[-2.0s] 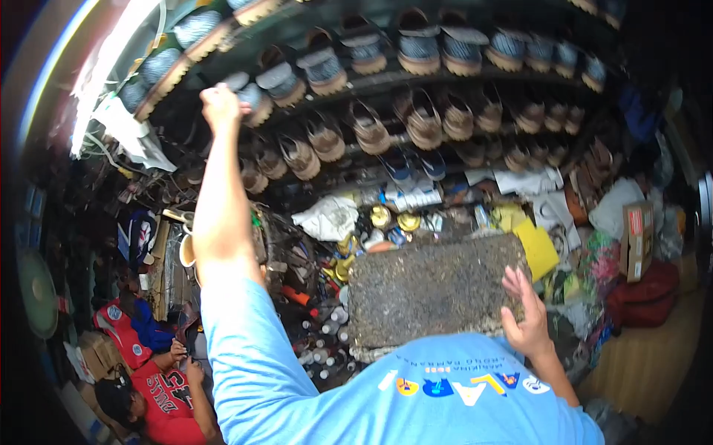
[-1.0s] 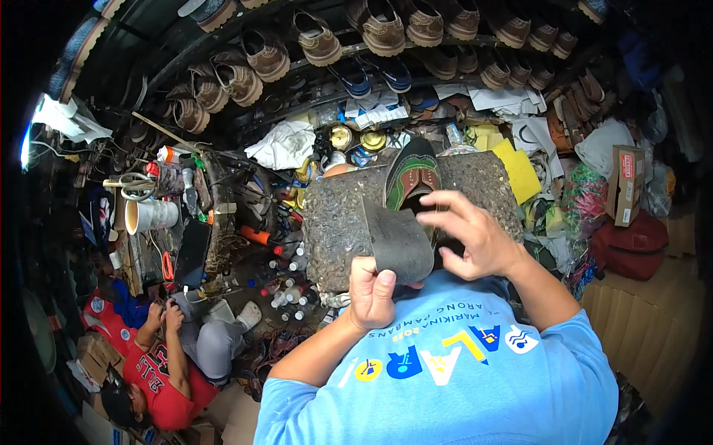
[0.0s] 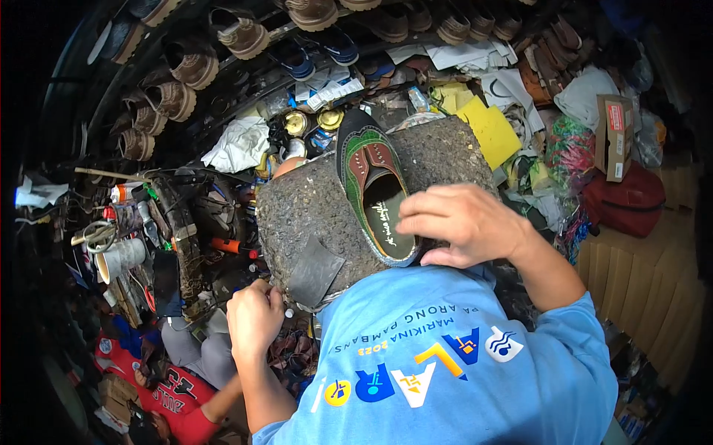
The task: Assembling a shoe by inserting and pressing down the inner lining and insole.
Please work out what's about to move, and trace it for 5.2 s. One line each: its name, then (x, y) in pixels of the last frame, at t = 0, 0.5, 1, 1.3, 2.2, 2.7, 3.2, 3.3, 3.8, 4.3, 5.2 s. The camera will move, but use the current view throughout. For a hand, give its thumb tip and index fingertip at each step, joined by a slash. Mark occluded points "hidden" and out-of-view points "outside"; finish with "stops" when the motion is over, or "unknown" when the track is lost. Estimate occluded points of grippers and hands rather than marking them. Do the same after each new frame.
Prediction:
green, brown and black brogue shoe: (374, 187) (363, 185) (369, 186) (363, 179) (375, 186) (372, 189) (417, 157) (421, 154) (397, 161) (414, 181) (427, 170)
black half insole liner: (313, 270) (313, 270) (313, 270) (313, 270) (315, 271) (333, 229) (333, 229) (333, 229) (333, 229) (345, 232) (351, 195)
left hand: (275, 291)/(269, 293) (382, 285)/(378, 272) (338, 271)/(338, 258) (356, 273)/(365, 256) (318, 293)/(285, 269) (394, 291)/(385, 253) (399, 294)/(408, 274) (401, 286)/(402, 264) (380, 281)/(384, 260) (337, 246)/(326, 192) (466, 249)/(407, 154)
right hand: (430, 259)/(408, 230) (401, 233)/(405, 231) (414, 242)/(418, 238) (389, 241)/(390, 232) (402, 274)/(415, 255) (422, 221)/(422, 181) (480, 152)/(382, 142) (485, 156)/(388, 134) (442, 148)/(373, 143) (446, 138)/(401, 164) (504, 173)/(373, 143)

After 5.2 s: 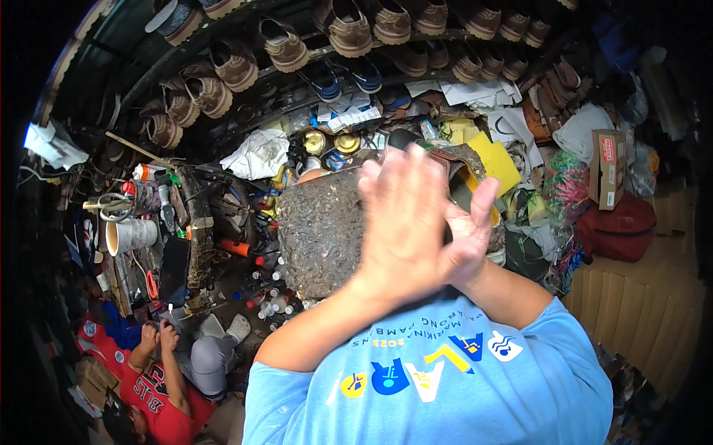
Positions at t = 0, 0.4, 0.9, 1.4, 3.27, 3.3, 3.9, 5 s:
green, brown and black brogue shoe: (451, 159) (451, 159) (451, 159) (451, 159) (451, 159) (451, 159) (391, 211) (358, 190)
black half insole liner: (375, 201) (385, 176) (401, 242) (374, 246) (303, 205) (344, 211) (430, 228) (427, 236)
left hand: (474, 249)/(429, 166) (468, 279)/(442, 193) (361, 269)/(378, 239) (344, 276)/(358, 239) (305, 256)/(290, 220) (342, 256)/(329, 218) (393, 240)/(411, 216) (398, 253)/(391, 251)
right hand: (506, 184)/(402, 155) (490, 154)/(387, 149) (428, 186)/(373, 200) (416, 234)/(398, 207) (444, 259)/(437, 216) (445, 257)/(437, 204) (451, 255)/(459, 232) (436, 261)/(444, 227)

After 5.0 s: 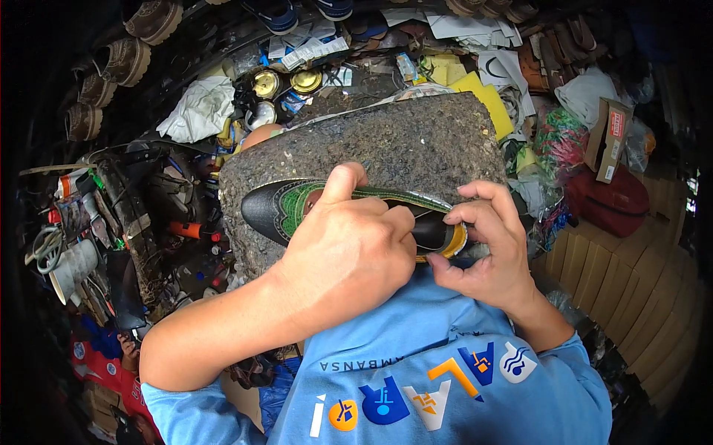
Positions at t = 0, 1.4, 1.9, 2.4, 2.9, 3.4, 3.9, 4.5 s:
green, brown and black brogue shoe: (340, 214) (360, 208) (362, 210) (370, 206) (372, 208) (368, 210) (374, 206) (423, 140)
black half insole liner: (429, 230) (420, 251) (410, 260) (396, 255) (371, 245) (382, 234) (386, 234) (388, 183)
left hand: (390, 258)/(381, 256) (378, 280)/(381, 261) (374, 288)/(379, 267) (373, 287)/(372, 268) (329, 276)/(349, 234) (418, 294)/(419, 256) (375, 298)/(389, 279) (391, 267)/(380, 211)
right hand: (436, 257)/(451, 217) (429, 277)/(447, 238) (423, 287)/(438, 254) (426, 289)/(430, 262) (426, 268)/(426, 248) (449, 266)/(442, 246) (483, 182)/(450, 123) (476, 94)/(391, 84)

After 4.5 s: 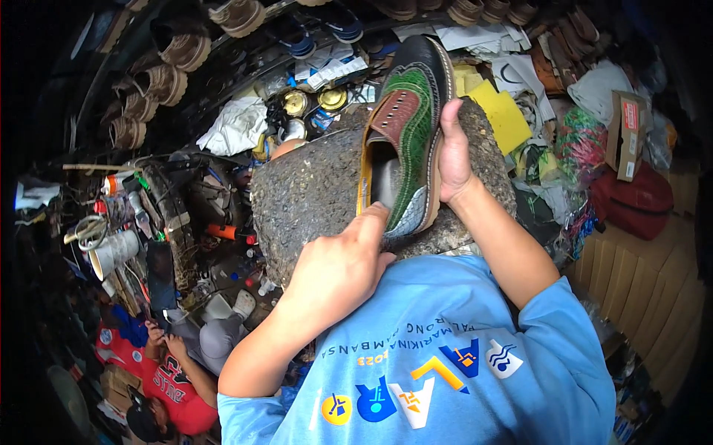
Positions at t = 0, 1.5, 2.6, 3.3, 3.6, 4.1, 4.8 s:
green, brown and black brogue shoe: (403, 142) (416, 125) (420, 118) (433, 116) (437, 140) (423, 142) (403, 147)
black half insole liner: (385, 184) (394, 154) (423, 153) (438, 186) (443, 199) (430, 196) (405, 204)
left hand: (391, 259)/(379, 208) (440, 248)/(407, 161) (443, 252)/(412, 177) (452, 234)/(427, 183) (360, 312)/(361, 241) (404, 266)/(418, 202) (391, 283)/(398, 215)
right hand: (462, 97)/(388, 98) (461, 94)/(394, 97) (473, 97)/(394, 106) (482, 96)/(401, 109) (491, 103)/(392, 121) (482, 100)/(384, 119) (462, 104)/(377, 113)

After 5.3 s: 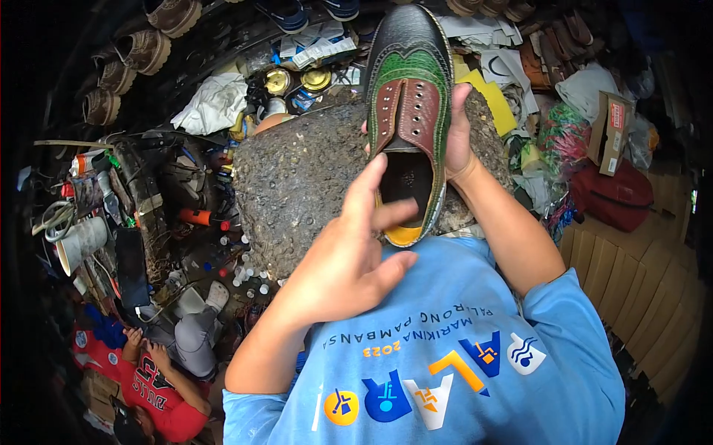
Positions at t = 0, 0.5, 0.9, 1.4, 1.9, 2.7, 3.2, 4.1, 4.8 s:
green, brown and black brogue shoe: (408, 122) (405, 127) (398, 125) (389, 119) (387, 126) (397, 138) (394, 142) (417, 132) (422, 96)
black half insole liner: (405, 184) (416, 180) hidden hidden hidden (390, 182) (382, 189) (414, 189) hidden
left hand: (399, 262)/(373, 157) (422, 238)/(427, 212) (428, 242)/(448, 217) (395, 233)/(422, 229) (415, 255)/(454, 248) (389, 264)/(415, 245) (385, 265)/(408, 251) (413, 275)/(443, 257) (473, 175)/(416, 135)
right hand: (478, 86)/(383, 84) (458, 78)/(436, 80) (422, 186)/(415, 177) (403, 194)/(392, 174) (416, 196)/(402, 175) (443, 149)/(449, 125) (400, 179)/(442, 114) (487, 105)/(389, 115) (486, 80)/(396, 77)

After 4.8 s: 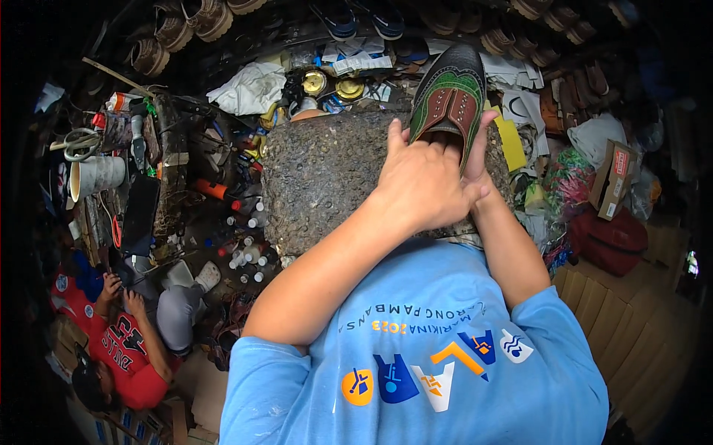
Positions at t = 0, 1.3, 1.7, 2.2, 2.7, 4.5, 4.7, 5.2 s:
green, brown and black brogue shoe: (449, 117) (432, 128) (437, 122) (444, 124) (451, 129) (437, 143) (432, 135) (431, 136)
left hand: (483, 189)/(439, 149) (460, 226)/(425, 167) (471, 230)/(449, 156) (455, 224)/(458, 167) (429, 230)/(454, 191) (453, 231)/(472, 198) (439, 223)/(467, 211) (439, 242)/(445, 234)
right hand: (505, 112)/(429, 97) (487, 107)/(413, 92) (496, 114)/(414, 104) (505, 111)/(414, 109) (508, 113)/(408, 111) (474, 142)/(479, 138) (452, 196)/(446, 181) (450, 198)/(447, 186)

